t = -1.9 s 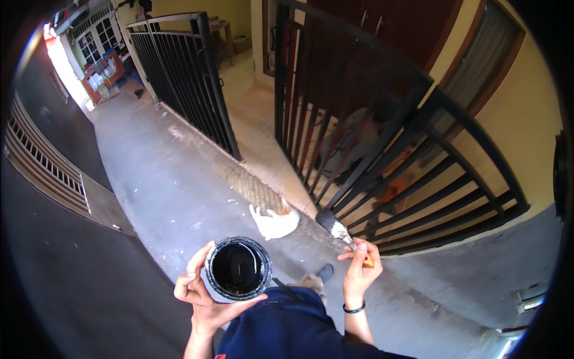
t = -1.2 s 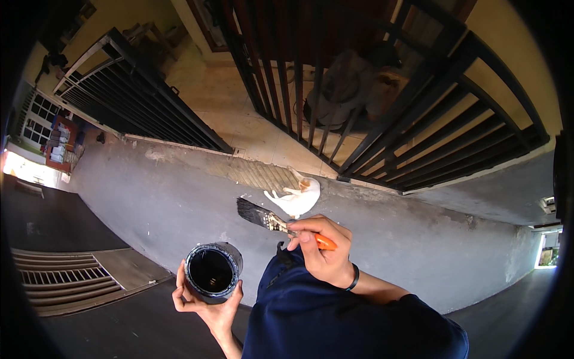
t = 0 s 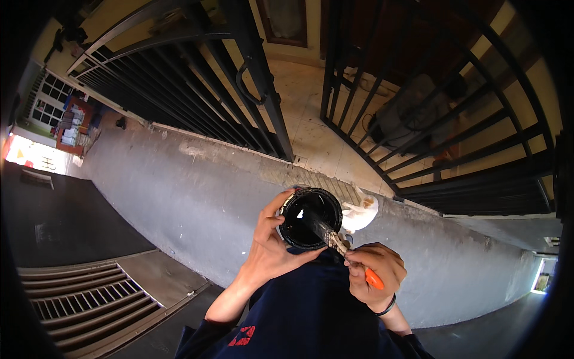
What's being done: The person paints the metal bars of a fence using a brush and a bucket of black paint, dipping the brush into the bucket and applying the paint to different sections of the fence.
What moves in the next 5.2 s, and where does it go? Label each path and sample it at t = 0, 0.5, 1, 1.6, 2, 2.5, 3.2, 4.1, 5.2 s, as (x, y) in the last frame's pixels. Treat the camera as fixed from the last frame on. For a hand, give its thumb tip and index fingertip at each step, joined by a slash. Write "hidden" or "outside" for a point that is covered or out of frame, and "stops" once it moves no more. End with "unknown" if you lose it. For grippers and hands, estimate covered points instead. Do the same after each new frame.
can of black paint: (310, 218) (285, 204) (289, 198) (283, 210) (249, 219) (254, 216) (238, 236) (377, 258) (487, 264)
paintbrush with orange handle: (338, 243) (422, 187) (412, 210) (474, 82) (481, 37) (485, 37) (489, 37) (448, 297) (488, 288)
black metal barred gate panel: (408, 103) (408, 103) (408, 103) (408, 103) (417, 92) (418, 90) (416, 97) (465, 132) (465, 132)
left hand: (323, 245)/(286, 216) (301, 228)/(258, 196) (297, 225)/(259, 185) (275, 218)/(265, 191) (212, 210)/(232, 194) (253, 229)/(223, 203) (258, 253)/(203, 238) (366, 277)/(368, 253) (477, 279)/(491, 262)
right hand: (350, 263)/(354, 253) (462, 195)/(441, 195) (450, 216)/(420, 213) (453, 37)/(453, 33) (451, 2)/(470, 0) (459, 4)/(457, 4) (465, 5)/(463, 7) (448, 297)/(453, 295) (493, 294)/(490, 290)

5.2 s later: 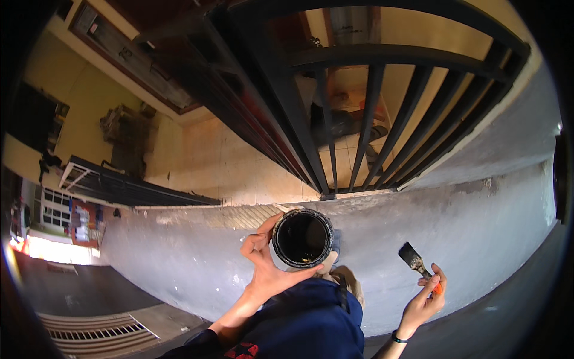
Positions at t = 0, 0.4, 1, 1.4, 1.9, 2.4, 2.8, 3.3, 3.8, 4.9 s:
can of black paint: (301, 239) (293, 218) (269, 231) (217, 189) (248, 153) (358, 210) (364, 224) (351, 226) (241, 201) (264, 196)
paintbrush with orange handle: (420, 267) (412, 217) (398, 173) (388, 188) (406, 216) (415, 232) (415, 271) (410, 266) (298, 221) (333, 234)
left hand: (321, 265)/(268, 236) (322, 235)/(260, 222) (303, 234)/(239, 244) (250, 195)/(182, 205) (272, 172)/(218, 147) (356, 232)/(348, 199) (357, 247)/(360, 207) (344, 248)/(345, 210) (248, 222)/(225, 189) (269, 218)/(248, 182)
right hand: (438, 276)/(432, 269) (438, 217)/(427, 211) (430, 162)/(415, 163) (419, 176)/(406, 180) (433, 216)/(421, 217) (437, 245)/(429, 240) (432, 289)/(428, 282) (425, 285)/(420, 277) (309, 229)/(308, 228) (340, 241)/(344, 242)

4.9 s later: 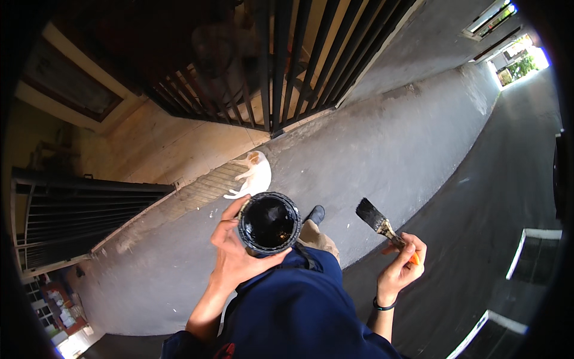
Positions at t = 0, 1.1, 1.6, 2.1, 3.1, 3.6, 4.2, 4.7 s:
can of black paint: (269, 223) (311, 133) (319, 133) (318, 131) (313, 130) stops
paintbrush with orange handle: (387, 231) (346, 121) (330, 132) (326, 130) (325, 123) (332, 122) (331, 123) (323, 130)
left hand: (287, 245)/(238, 219) (321, 143)/(301, 130) (328, 140)/(312, 135) (326, 136)/(311, 133) (321, 135)/(309, 132) stops
right hand: (410, 241)/(403, 235) (356, 117)/(356, 121) (337, 132)/(339, 131) (328, 132)/(329, 129) (331, 115)/(332, 119) (336, 111)/(335, 116) (337, 111)/(335, 117) (327, 130)/(327, 130)

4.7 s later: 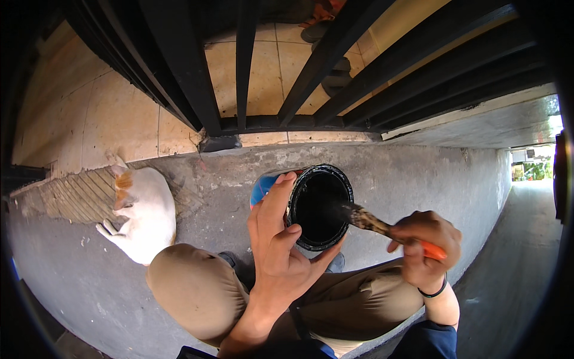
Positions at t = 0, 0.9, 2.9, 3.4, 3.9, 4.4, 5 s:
can of black paint: (315, 206) (319, 210) (312, 216) stops
paintbrush with orange handle: (374, 223) (434, 160) (367, 140) (370, 137) (372, 142) (369, 134) (368, 127)
left hand: (336, 230)/(299, 223) (335, 234)/(302, 220) (328, 242)/(287, 233) (335, 245)/(290, 237) stops
right hand: (393, 238)/(389, 230) (465, 161)/(449, 163) (365, 157)/(367, 148) (364, 155)/(367, 147) (366, 156)/(370, 148) (364, 149)/(366, 140) (367, 143)/(367, 134)

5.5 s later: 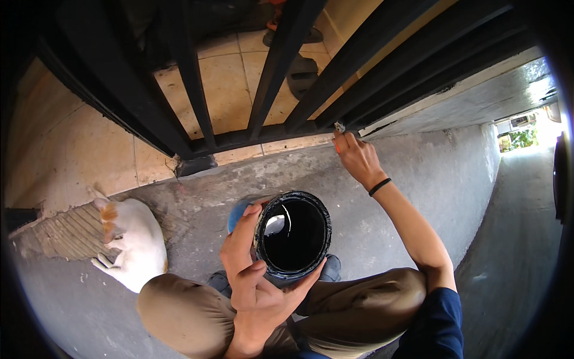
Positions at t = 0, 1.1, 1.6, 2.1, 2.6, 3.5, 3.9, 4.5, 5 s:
can of black paint: (290, 235) (287, 235) (290, 235) (284, 231) (286, 234) (265, 248) (267, 249) (268, 254) (263, 253)
paintbrush with orange handle: (340, 129) (350, 135) (347, 139) (346, 130) (338, 146) (352, 152) (337, 158) (355, 130) (341, 148)
left hand: (311, 257)/(261, 256) (310, 258)/(257, 254) (315, 257)/(264, 254) (309, 250)/(256, 255) (303, 253)/(260, 254) (285, 266)/(232, 271) (288, 266)/(234, 273) (289, 269)/(239, 280) (288, 270)/(231, 283)
right hand: (342, 146)/(338, 134) (349, 148)/(352, 138) (344, 152)/(346, 144) (346, 143)/(348, 133) (340, 153)/(342, 146) (353, 163)/(352, 155) (341, 165)/(341, 158) (364, 130)/(361, 130) (344, 156)/(342, 150)

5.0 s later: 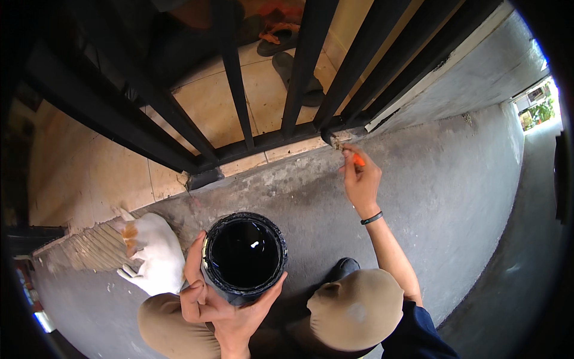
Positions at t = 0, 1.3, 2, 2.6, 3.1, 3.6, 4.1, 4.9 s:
paintbrush with orange handle: (341, 147) (348, 125) (347, 120) (352, 116) (377, 124) (380, 118) (358, 123) (340, 129)
left hand: (278, 273)/(201, 278) (275, 277)/(190, 283) (274, 273)/(194, 285) (272, 275)/(192, 287) (275, 275)/(195, 282) (273, 272)/(195, 280) (277, 270)/(198, 278) (279, 272)/(201, 278)
right hand: (344, 155)/(343, 149) (345, 139)/(348, 128) (347, 130)/(350, 119) (351, 126)/(355, 117) (372, 146)/(372, 132) (372, 133)/(374, 119) (357, 128)/(359, 121) (342, 143)/(345, 131)

